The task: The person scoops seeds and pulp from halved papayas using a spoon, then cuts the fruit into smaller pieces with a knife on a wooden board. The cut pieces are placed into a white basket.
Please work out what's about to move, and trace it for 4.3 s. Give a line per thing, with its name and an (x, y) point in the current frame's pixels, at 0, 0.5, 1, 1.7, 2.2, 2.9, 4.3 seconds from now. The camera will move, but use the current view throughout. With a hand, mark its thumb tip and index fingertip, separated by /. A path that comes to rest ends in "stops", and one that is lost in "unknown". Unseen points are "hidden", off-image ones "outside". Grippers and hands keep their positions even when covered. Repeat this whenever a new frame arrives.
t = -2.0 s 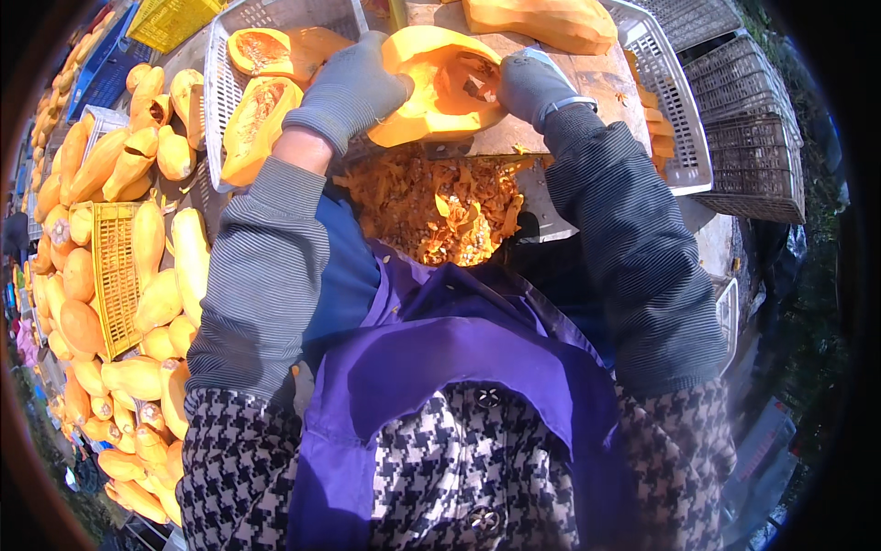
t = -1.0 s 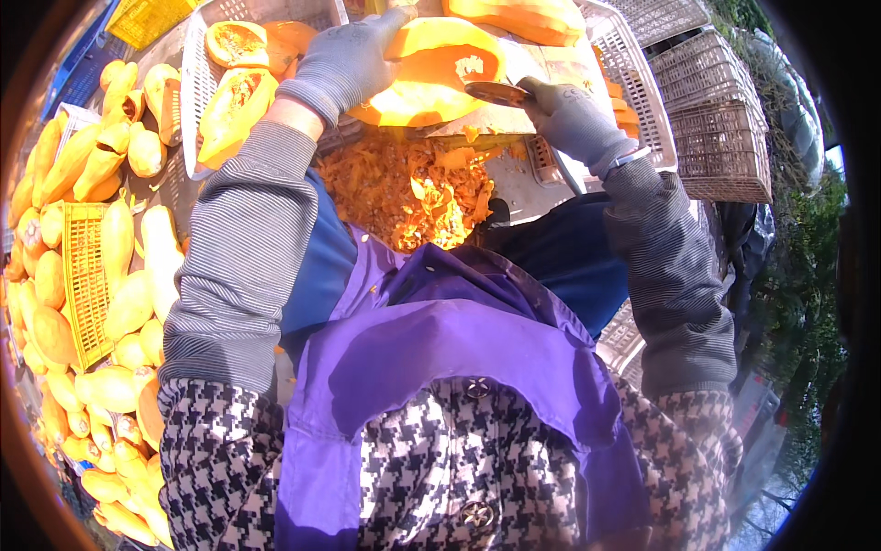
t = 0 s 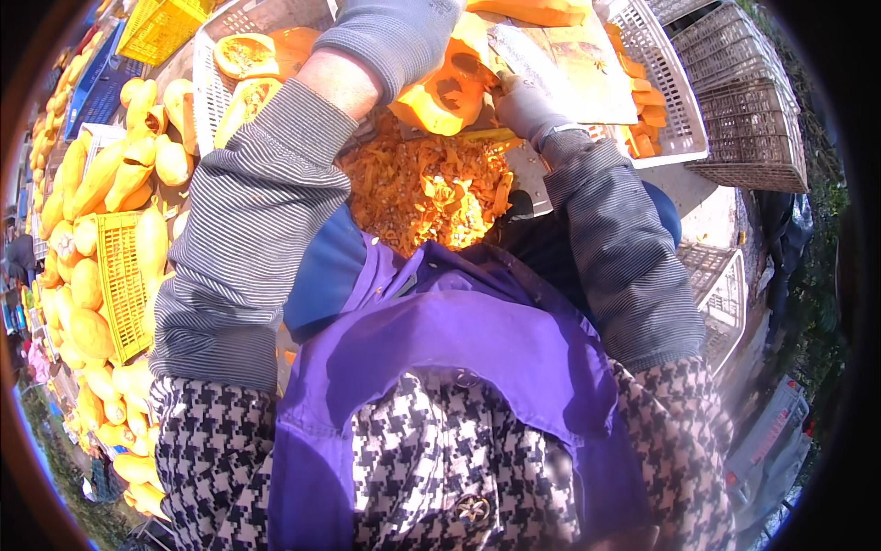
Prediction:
hollowed papaya half: (446, 80) (447, 73) (454, 42) (452, 50) (411, 42) (304, 17) (434, 80)
metal spoon: (487, 76) (484, 80) (483, 42) (495, 72) (503, 96) (418, 149) hidden
large steel knife: (530, 62) (530, 62) (530, 62) (530, 62) (530, 62) (530, 62) (534, 89)
left hand: (407, 23)/outside (401, 28)/(416, 9) (481, 13)/outside (467, 34)/(510, 11) (383, 34)/outside (265, 41)/(263, 33) (409, 129)/(383, 49)
right hand: (489, 97)/(491, 89) (499, 105)/(500, 100) (501, 67)/(498, 62) (478, 89)/(474, 80) (508, 129)/(497, 104) (464, 133)/(452, 116) (550, 165)/(568, 127)

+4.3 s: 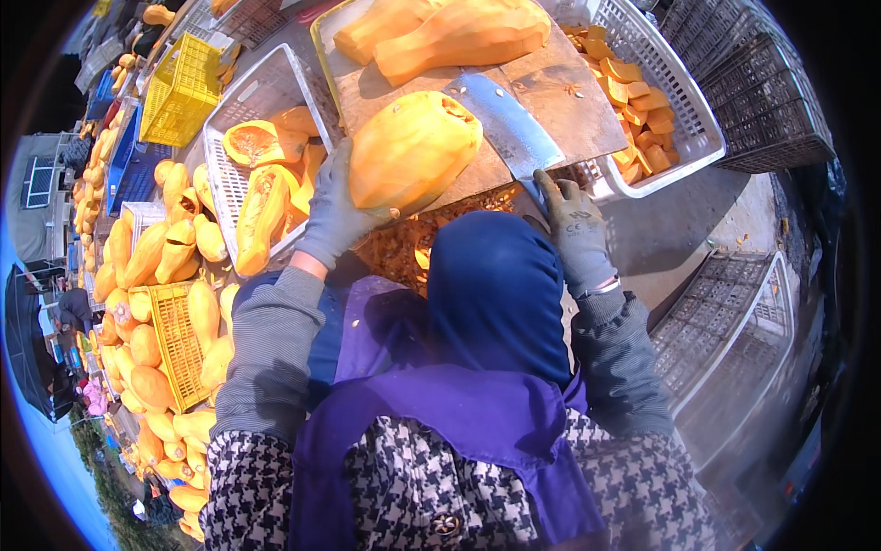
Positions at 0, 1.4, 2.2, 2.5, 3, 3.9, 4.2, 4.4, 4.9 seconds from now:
hollowed papaya half: (413, 149) (457, 105) (429, 110) (407, 107) (504, 109) (520, 100) (528, 107) (525, 109) (572, 109)
large steel knife: (512, 134) (596, 186) (597, 114) (645, 122) (591, 139) (528, 97) (532, 100) (539, 103) (623, 123)
left hand: (390, 210)/(346, 141) (487, 96)/(504, 52) (539, 113)/(531, 72) (516, 95)/(509, 34) (478, 137)/(464, 78) (463, 143)/(464, 92) (481, 148)/(469, 100) (481, 153)/(471, 88) (576, 130)/(586, 75)
right hand: (539, 217)/(551, 171) (623, 266)/(626, 246) (633, 166)/(626, 167) (641, 210)/(647, 190) (615, 216)/(629, 176) (580, 167)/(563, 118) (585, 183)/(573, 135) (596, 195)/(596, 146) (621, 195)/(638, 164)

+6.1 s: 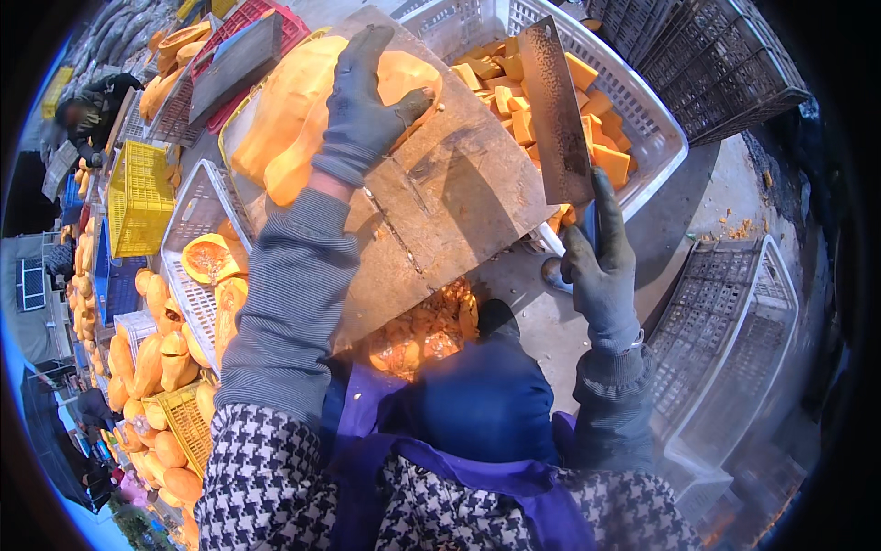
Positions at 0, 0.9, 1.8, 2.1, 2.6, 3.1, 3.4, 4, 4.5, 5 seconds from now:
long peeled papaya half: (361, 113) (388, 156) (386, 160) (393, 154) (373, 178) (401, 155) (427, 133) (443, 118) (457, 117) (437, 130)
large steel knife: (557, 121) (388, 124) (297, 152) (327, 219) (235, 213) (509, 191) (483, 133) (489, 125) outside (427, 106)
left hand: (416, 96)/(388, 42) (356, 233)/(337, 165) (332, 246)/(311, 196) (326, 246)/(307, 192) (306, 251)/(293, 195) (377, 208)/(374, 133) (408, 184)/(407, 105) (402, 95)/(380, 73) (404, 106)/(382, 81) (444, 168)/(392, 117)
right hand: (567, 235)/(587, 180) (445, 199)/(428, 150) (362, 193)/(345, 130) (373, 262)/(352, 212) (318, 294)/(299, 216) (543, 298)/(566, 234) (525, 228)/(527, 170) (510, 219)/(526, 162) (501, 142)/(519, 39) (459, 185)/(456, 126)

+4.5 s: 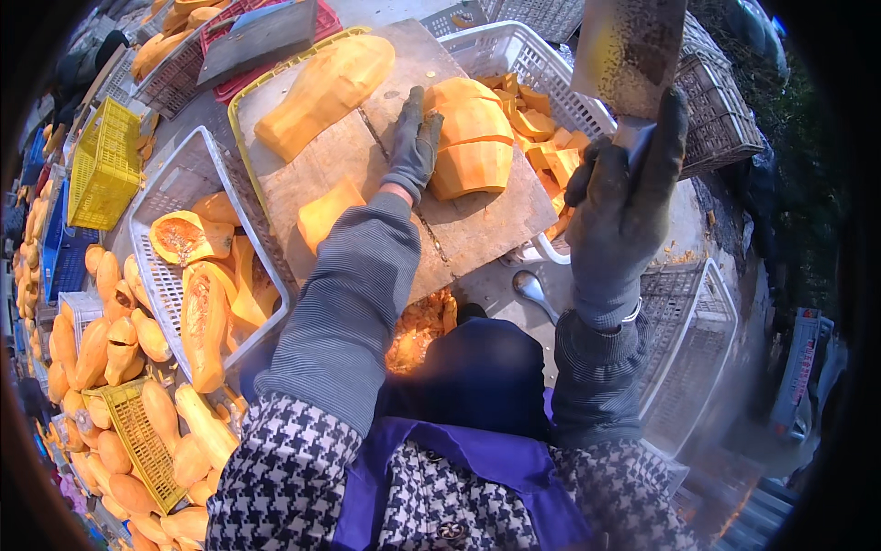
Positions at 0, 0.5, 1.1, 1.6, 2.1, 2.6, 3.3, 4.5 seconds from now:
long peeled papaya half: (468, 136) (456, 144) (513, 127) hidden hidden hidden hidden hidden
long peeled papaya half: (326, 94) (326, 94) (326, 94) (326, 94) (326, 94) (326, 94) (403, 170) (426, 184)
large steel knife: (628, 58) (472, 121) (562, 164) (446, 124) (566, 104) (537, 97) (508, 163) (541, 177)
papaya neck chunk: (330, 214) (330, 214) (330, 214) (348, 214) (461, 146) (489, 71) hidden hidden
left hand: (439, 117)/(420, 90) (464, 176)/(431, 123) (502, 130)/(483, 92) (331, 246)/(311, 197) (442, 187)/(429, 166) (467, 106)/(440, 74) (378, 218)/(347, 141) (435, 145)/(430, 99)
right hand: (571, 160)/(600, 101) (485, 191)/(490, 143) (557, 236)/(579, 197) (477, 173)/(477, 135) (550, 192)/(565, 142) (549, 164)/(557, 121) (525, 242)/(535, 196) (537, 255)/(561, 211)

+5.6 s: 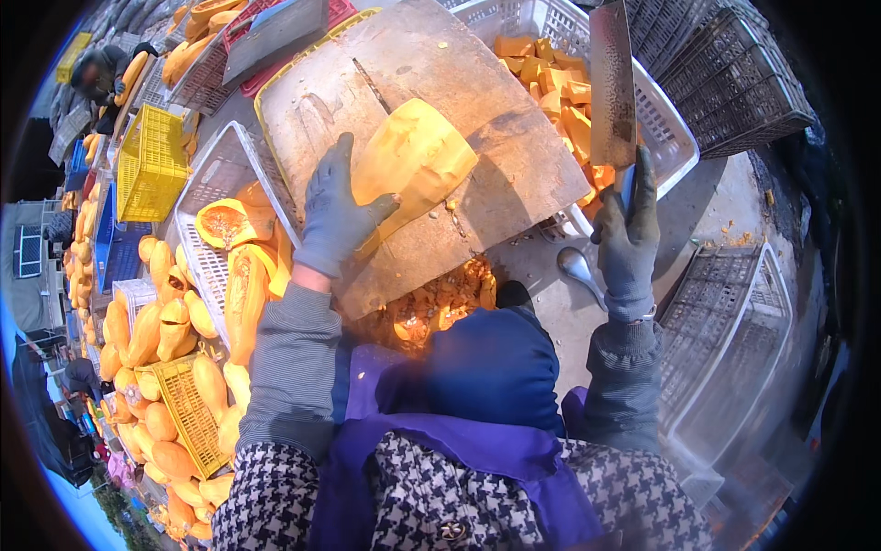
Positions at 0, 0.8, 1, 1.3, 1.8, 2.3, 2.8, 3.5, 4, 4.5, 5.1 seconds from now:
long peeled papaya half: (406, 168) (456, 122) (458, 118) (455, 120) (458, 119) (469, 111) (469, 111) (469, 111) (474, 112) (462, 101) (464, 99)
large steel knife: (613, 94) (474, 100) (464, 97) (481, 117) (431, 147) (434, 140) (429, 196) (642, 203) (551, 158) (526, 103) (467, 69)
left hand: (396, 199)/(359, 136) (427, 176)/(407, 116) (429, 179)/(405, 121) (430, 175)/(386, 113) (412, 193)/(375, 128) (419, 217)/(385, 184) (428, 225)/(385, 163) (595, 174)/(585, 123) (449, 106)/(435, 72) (427, 91)/(400, 82) (432, 84)/(414, 65)
right hand: (603, 198)/(630, 156) (519, 154)/(517, 117) (507, 133)/(502, 97) (519, 173)/(520, 128) (483, 198)/(470, 153) (487, 212)/(484, 160) (488, 259)/(477, 208) (616, 281)/(647, 257) (560, 254)/(577, 210) (555, 180)/(558, 127) (509, 133)/(501, 87)

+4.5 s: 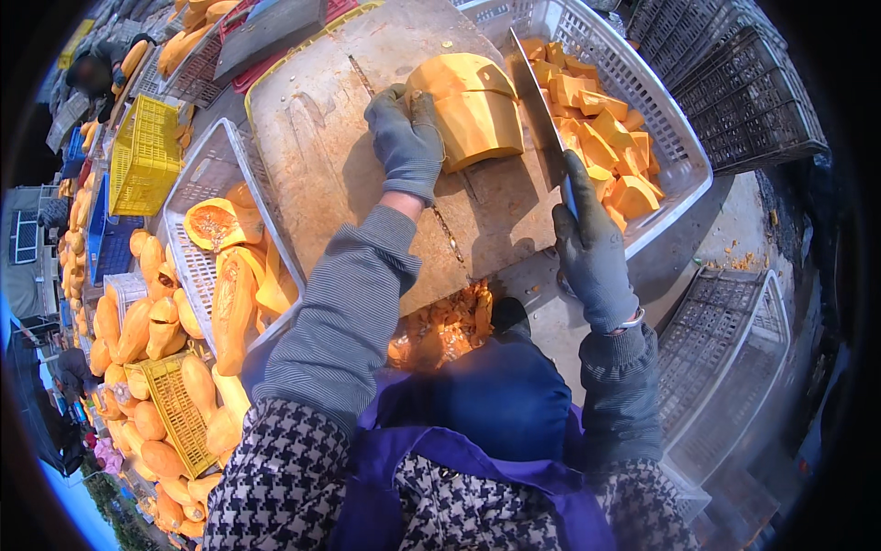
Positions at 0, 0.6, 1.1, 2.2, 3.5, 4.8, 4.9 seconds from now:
long peeled papaya half: (467, 109) (469, 106) (454, 96) (482, 98) hidden hidden hidden
papaya half with seeds: (234, 310) (234, 310) (234, 310) (234, 310) (234, 310) (312, 245) (318, 247)
metal spoon: (566, 284) (566, 284) (566, 284) (566, 284) (566, 284) (583, 274) (601, 279)
large steel knife: (540, 117) (475, 74) (471, 72) (470, 90) (471, 117) (488, 135) (488, 135)
left hand: (429, 95)/(400, 84) (435, 87)/(416, 66) (432, 123)/(384, 97) (466, 91)/(441, 65) (220, 341)/(222, 338) (303, 306)/(284, 274) (308, 306)/(293, 278)
right hand: (566, 207)/(574, 147) (519, 150)/(512, 97) (514, 147)/(504, 93) (500, 153)/(490, 100) (512, 182)/(518, 148) (591, 300)/(595, 281) (602, 299)/(610, 285)

